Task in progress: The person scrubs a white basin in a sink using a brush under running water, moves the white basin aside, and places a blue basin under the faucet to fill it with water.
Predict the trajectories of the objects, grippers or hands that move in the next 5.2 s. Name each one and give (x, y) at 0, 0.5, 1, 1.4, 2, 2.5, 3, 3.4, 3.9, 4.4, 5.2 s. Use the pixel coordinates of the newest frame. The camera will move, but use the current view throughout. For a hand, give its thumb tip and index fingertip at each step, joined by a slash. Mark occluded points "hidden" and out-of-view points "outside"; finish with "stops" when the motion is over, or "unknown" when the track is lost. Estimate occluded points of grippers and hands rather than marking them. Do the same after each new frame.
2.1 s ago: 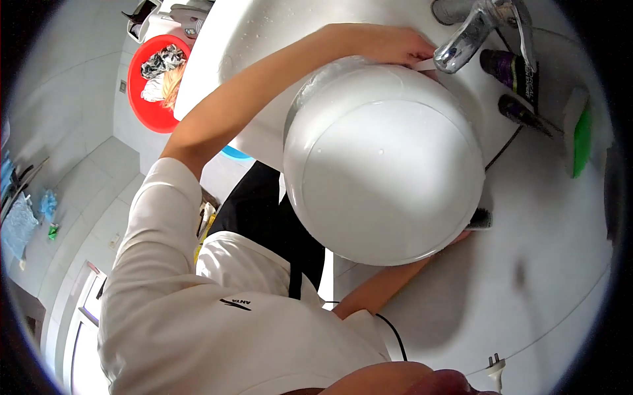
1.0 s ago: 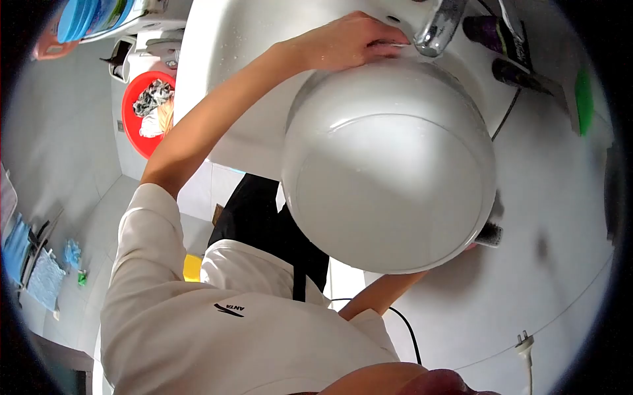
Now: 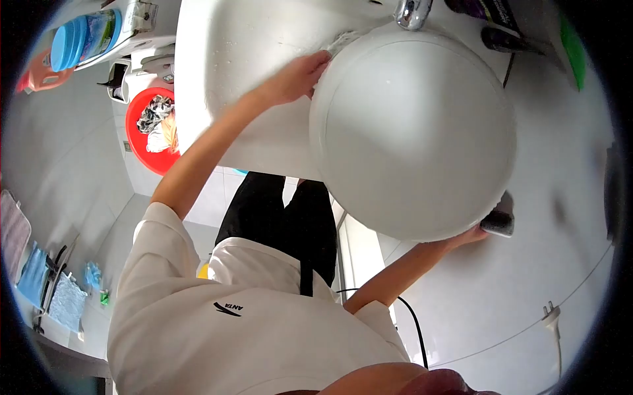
white plastic basin: (411, 134) (412, 121) (412, 139) (426, 172) (383, 219) (345, 235) (253, 264) (203, 275) (186, 300) (178, 308) (128, 237)
gray scrub brush: (496, 224) (481, 235) (490, 249) (507, 292) (429, 296) (409, 306) (351, 300) (256, 254) (236, 222) (248, 205) (210, 200)
left hand: (330, 64)/(334, 69) (345, 36)/(353, 45) (335, 90)/(346, 97) (328, 114)/(332, 123) (291, 137)/(300, 153) (267, 175)/(284, 169) (219, 231)/(230, 221) (207, 260)/(211, 249) (210, 298)/(209, 286) (204, 307)/(205, 296) (149, 244)/(149, 234)
right hand: (483, 202)/(490, 197) (477, 207)/(483, 200) (485, 219)/(484, 206) (512, 268)/(506, 256) (448, 285)/(454, 274) (421, 300)/(427, 293) (333, 301)/(344, 285) (228, 251)/(226, 234) (238, 228)/(240, 224) (235, 204)/(238, 203) (192, 185)/(200, 183)

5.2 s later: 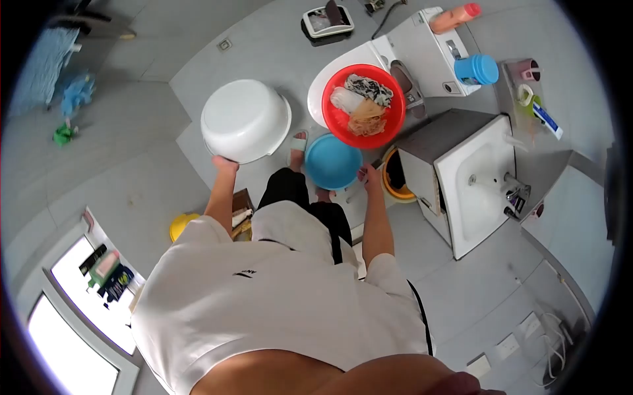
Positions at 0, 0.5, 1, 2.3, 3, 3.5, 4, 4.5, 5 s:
white plastic basin: (245, 120) (254, 106) (277, 84) (344, 60) stops
gray scrub brush: (363, 183) (358, 165) (361, 155) (318, 245) (282, 214) (295, 218) (340, 251) (436, 295) (477, 261)
red basin with laundry: (363, 106) (363, 106) (362, 107) (343, 215) (315, 216) (316, 217) (316, 217) (316, 217) hidden
blue plastic basin: (333, 161) (333, 161) (333, 161) (333, 161) (333, 161) (337, 141) (355, 185) (425, 215) (491, 170)
left hand: (217, 149)/(223, 139) (225, 135)/(232, 128) (246, 108)/(254, 104) (284, 81)/(283, 84) (269, 106)/(266, 102) (326, 129)/(319, 125) (345, 177)/(340, 171) (409, 230)/(405, 222) (493, 183)/(483, 179)
right hand: (364, 161)/(364, 165) (365, 146)/(364, 151) (361, 143)/(363, 147) (323, 235)/(325, 240) (289, 216)/(286, 215) (296, 211)/(300, 216) (338, 245)/(349, 252) (446, 291)/(449, 293) (478, 253)/(475, 258)

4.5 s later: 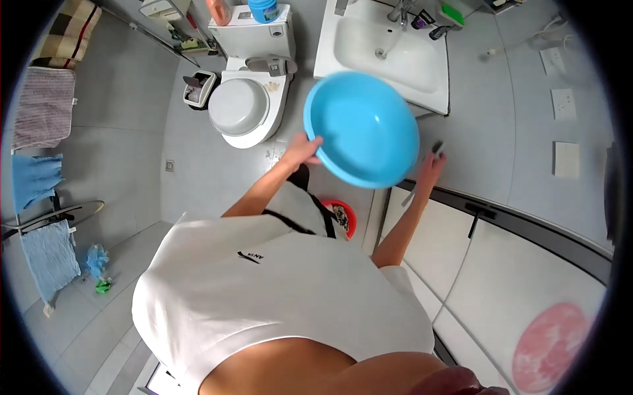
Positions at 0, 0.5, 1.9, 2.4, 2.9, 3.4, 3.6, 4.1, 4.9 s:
gray scrub brush: (428, 164) (434, 110) (447, 69) (443, 69) (442, 71) (443, 73) (440, 77) (438, 79) (449, 65)
blue plastic basin: (361, 129) (380, 43) (411, 53) stops
left hand: (320, 140)/(322, 140) (359, 58)/(357, 65) (388, 58)/(394, 46) (384, 75)/(387, 69) (380, 57)/(382, 49) (386, 71)/(388, 66) (387, 67)/(387, 60) (391, 83)/(391, 80) (386, 84)/(385, 81)
right hand: (428, 151)/(439, 151) (425, 104)/(432, 110) (434, 66)/(445, 63) (432, 66)/(441, 65) (430, 67)/(440, 66) (431, 68)/(441, 68) (430, 73)/(439, 73) (429, 73)/(439, 74) (439, 58)/(451, 60)

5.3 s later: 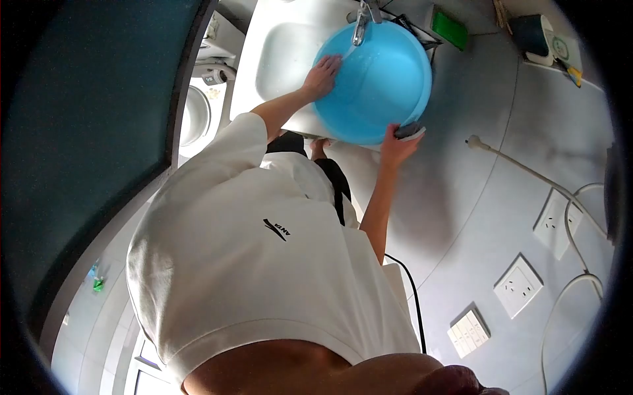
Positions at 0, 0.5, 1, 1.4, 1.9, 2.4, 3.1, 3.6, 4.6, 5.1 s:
gray scrub brush: (408, 132) (405, 135) (402, 136) (393, 148) (421, 126) (382, 148) (405, 138) (378, 147) (370, 146) (413, 138)
left hand: (333, 81)/(340, 63) (332, 114)/(336, 111) (335, 106)/(338, 98) (331, 111)/(337, 106) (331, 101)/(337, 92) (334, 101)/(337, 90) (337, 120)/(337, 116) (335, 82)/(338, 66) (335, 108)/(337, 98) (338, 101)/(343, 85)
right hand: (395, 122)/(415, 123) (395, 123)/(410, 127) (391, 124)/(408, 129) (383, 133)/(405, 139) (407, 112)/(431, 119) (375, 136)/(390, 141) (393, 125)/(411, 129) (367, 133)/(380, 139) (361, 132)/(373, 138) (399, 121)/(424, 128)

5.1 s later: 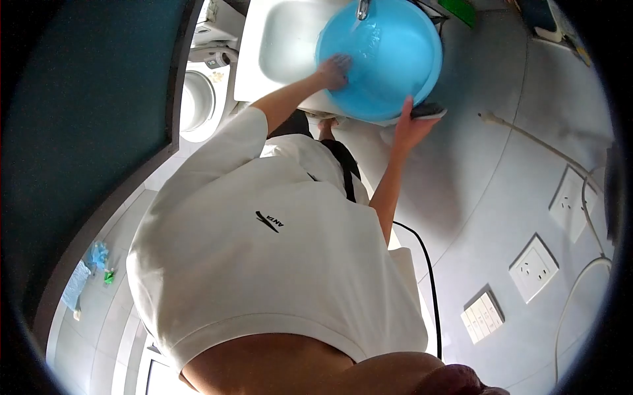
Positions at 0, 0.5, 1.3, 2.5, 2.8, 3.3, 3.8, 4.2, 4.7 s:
gray scrub brush: (424, 113) (419, 113) (427, 109) (411, 115) (385, 122) (423, 113) (404, 120) (431, 102) (415, 114)
left hand: (345, 77)/(350, 62) (348, 87)/(350, 81) (349, 72)/(353, 57) (341, 98)/(344, 93) (338, 82)/(343, 74) (347, 77)/(348, 64) (345, 92)/(349, 84) (337, 61)/(343, 50) (341, 92)/(343, 83)
right hand: (409, 95)/(435, 103) (402, 96)/(424, 101) (415, 93)/(423, 98) (400, 98)/(404, 102) (375, 110)/(379, 115) (411, 97)/(415, 102) (394, 105)/(397, 111) (418, 83)/(420, 88) (405, 97)/(403, 105)

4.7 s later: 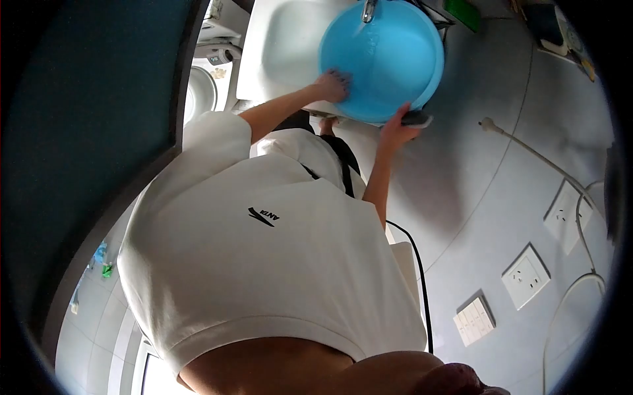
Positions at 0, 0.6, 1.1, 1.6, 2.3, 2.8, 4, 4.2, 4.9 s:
gray scrub brush: (415, 119) (425, 114) (418, 118) (425, 115) (432, 109) (403, 124) (433, 109) (424, 115) (429, 113)
left hand: (343, 93)/(346, 84) (349, 77)/(350, 66) (346, 84)/(349, 70) (353, 88)/(353, 71) (346, 65)/(352, 49) (344, 92)/(343, 76) (343, 62)/(341, 39) (343, 83)/(343, 62) (357, 69)/(355, 51)
right hand: (407, 102)/(405, 110) (415, 96)/(414, 104) (408, 102)/(411, 109) (414, 94)/(414, 100) (422, 92)/(438, 97) (392, 108)/(411, 112) (420, 93)/(431, 96) (412, 98)/(425, 101) (418, 96)/(429, 100)

